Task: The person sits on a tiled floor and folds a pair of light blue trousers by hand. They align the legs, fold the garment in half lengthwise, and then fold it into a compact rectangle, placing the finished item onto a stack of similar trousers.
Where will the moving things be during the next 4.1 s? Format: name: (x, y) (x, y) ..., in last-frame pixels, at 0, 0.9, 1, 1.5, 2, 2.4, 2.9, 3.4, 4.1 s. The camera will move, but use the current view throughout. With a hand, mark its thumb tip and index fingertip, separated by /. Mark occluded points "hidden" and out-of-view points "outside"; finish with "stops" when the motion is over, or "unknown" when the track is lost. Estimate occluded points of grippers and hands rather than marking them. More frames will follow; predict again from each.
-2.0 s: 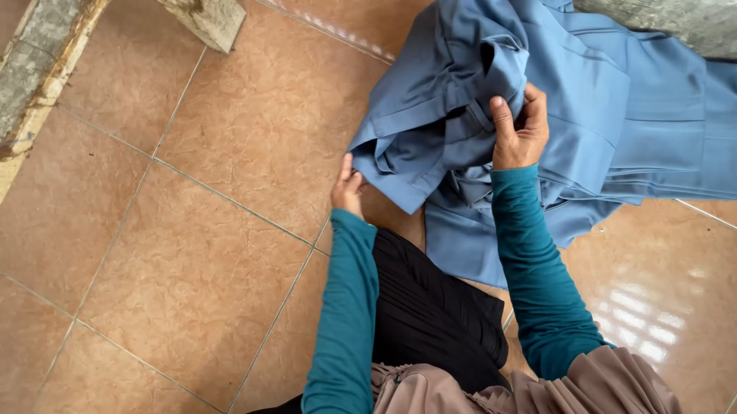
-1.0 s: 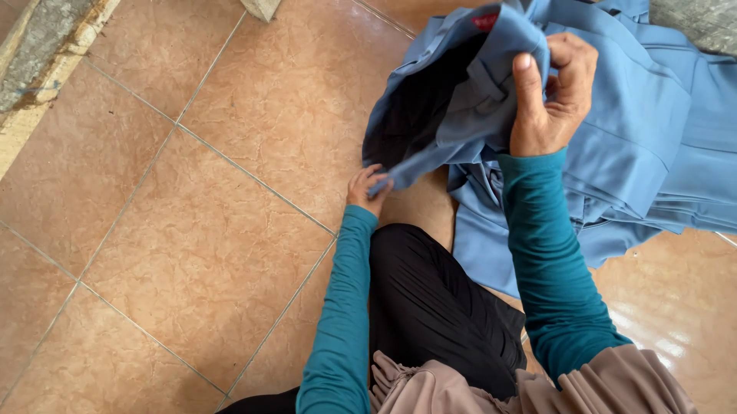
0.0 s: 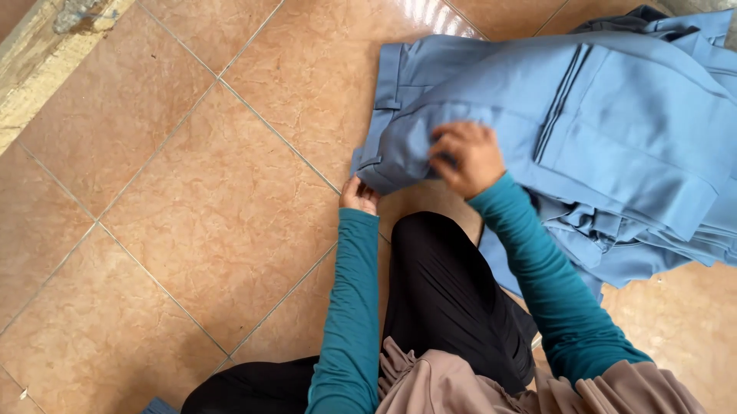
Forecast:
light blue trousers: (541, 121) (529, 122) (530, 126) (444, 146) (276, 228) (269, 232) (240, 248) (223, 282) (216, 280)
left hand: (358, 168)/(357, 176) (351, 152)/(347, 167) (371, 165)/(349, 168) (287, 212)/(266, 211) (183, 340)/(153, 366) (273, 257)/(261, 244) (239, 278)/(221, 263) (179, 351)/(145, 353) (301, 279)/(300, 275)
right hand: (429, 163)/(435, 156) (403, 191)/(402, 164) (392, 202)/(394, 169) (342, 226)/(318, 199) (287, 282)/(280, 273) (284, 268)/(276, 257) (305, 234)/(286, 234) (420, 160)/(401, 157) (409, 160)/(406, 149)

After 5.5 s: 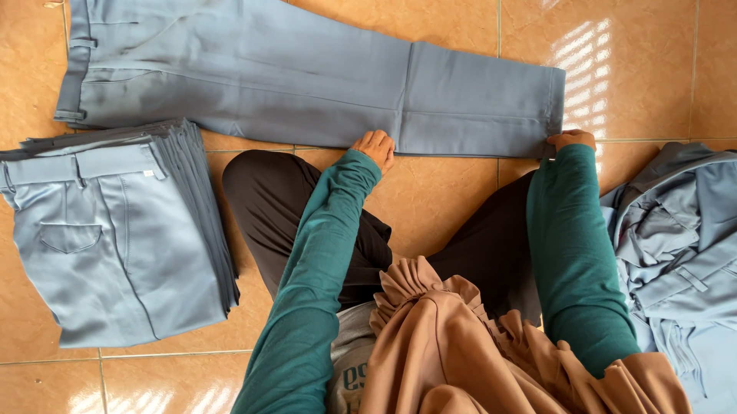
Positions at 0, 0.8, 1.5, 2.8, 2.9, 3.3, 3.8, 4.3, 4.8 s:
light blue trousers: (311, 83) (311, 84) (320, 85) (396, 88) (367, 82) (344, 75) (347, 85) (347, 76) (355, 79)
left hand: (390, 152)/(386, 151) (388, 158)/(385, 155) (399, 148)/(389, 115) (471, 137)/(469, 128) (427, 105)/(428, 105) (364, 111)/(342, 98) (401, 111)/(403, 85) (421, 77)/(409, 38) (412, 85)/(396, 52)
right hand: (547, 140)/(557, 135) (554, 139)/(560, 138) (526, 140)/(549, 135) (578, 91)/(577, 74) (505, 88)/(511, 69) (421, 99)/(431, 82) (405, 103)/(416, 79) (462, 86)/(486, 68) (479, 93)/(504, 77)

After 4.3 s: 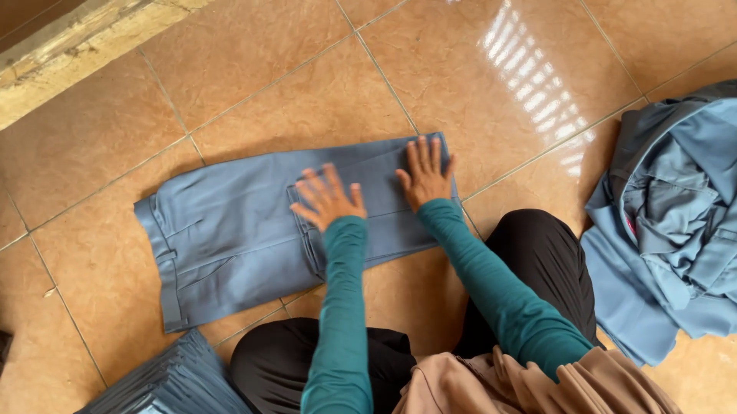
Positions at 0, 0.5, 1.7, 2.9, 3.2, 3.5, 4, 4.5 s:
light blue trousers: (294, 224) (301, 223) (306, 221) (366, 211) (373, 212) (380, 201) stops
left hand: (357, 187)/(327, 166) (352, 198)/(323, 181) (356, 245)/(331, 230) (435, 263)/(429, 263) (432, 267)/(433, 268) (342, 252)/(325, 245) (369, 243)/(353, 226) (334, 221)/(306, 215)
right hand: (397, 171)/(410, 144) (416, 168)/(431, 142) (443, 202)/(465, 175) (365, 226)/(376, 198) (390, 224)/(395, 195) (403, 211)/(405, 179) (384, 221)/(376, 200) (422, 174)/(428, 154)

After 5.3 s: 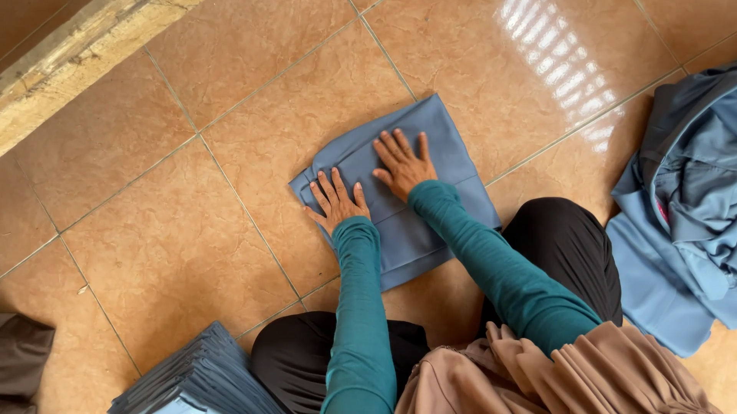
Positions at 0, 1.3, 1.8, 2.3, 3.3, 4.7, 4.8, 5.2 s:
light blue trousers: (394, 190) (392, 190) (394, 195) (392, 197) (389, 173) (335, 270) (337, 259) (367, 212)
left hand: (357, 186)/(334, 171) (398, 226)/(373, 207) (417, 236)/(394, 214) (399, 218)/(377, 198) (359, 228)/(321, 218) (314, 287)/(295, 280) (328, 265)/(303, 259) (329, 254)/(300, 249)
right hand: (372, 171)/(374, 141) (441, 182)/(448, 157) (443, 181)/(450, 157) (398, 199)/(399, 174) (409, 154)/(409, 127) (403, 269)/(390, 257) (400, 272)/(398, 232) (421, 227)/(438, 194)

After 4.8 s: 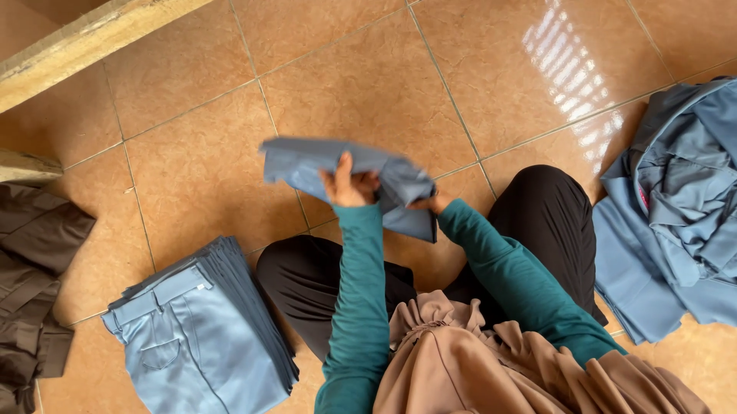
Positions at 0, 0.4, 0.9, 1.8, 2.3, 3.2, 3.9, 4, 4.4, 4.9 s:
light blue trousers: (351, 178) (383, 160) (394, 156) (396, 150) (390, 153) (392, 129) (391, 135) (392, 134) (404, 140) (404, 137)
left hand: (347, 154)/(324, 166) (343, 190)/(319, 182) (354, 202)/(340, 201) (335, 182)/(330, 187) (330, 147)/(328, 157) (389, 133)/(372, 115) (382, 155)/(359, 141) (355, 161)/(330, 153) (370, 160)/(344, 167) (365, 157)/(355, 167)
right hand: (402, 210)/(407, 181) (427, 182)/(448, 158) (460, 168)/(468, 161) (456, 164)/(468, 160) (440, 110)/(447, 113) (414, 112)/(425, 93) (421, 130)/(429, 109) (437, 121)/(446, 99) (449, 124)/(467, 117) (442, 132)/(465, 122)

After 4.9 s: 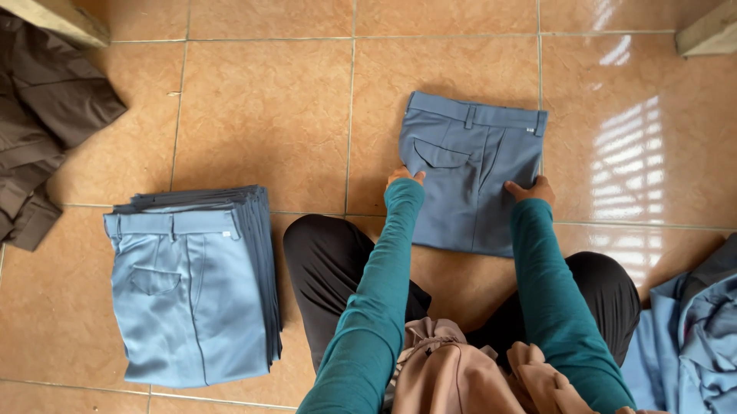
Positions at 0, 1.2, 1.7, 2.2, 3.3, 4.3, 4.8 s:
light blue trousers: (472, 173) (183, 244) (188, 290) (175, 302) (175, 302) hidden hidden
left hand: (423, 173)/(407, 176) (140, 236)/(119, 236) (140, 293)/(120, 297) (148, 264)/(119, 254) (324, 205)/(302, 189) (640, 256)/(652, 229) (658, 349)/(677, 342)
right hand: (508, 182)/(532, 181) (226, 268)/(236, 239) (227, 319)/(234, 291) (274, 247)/(275, 226) (336, 207)/(342, 184) (667, 274)/(691, 266) outside

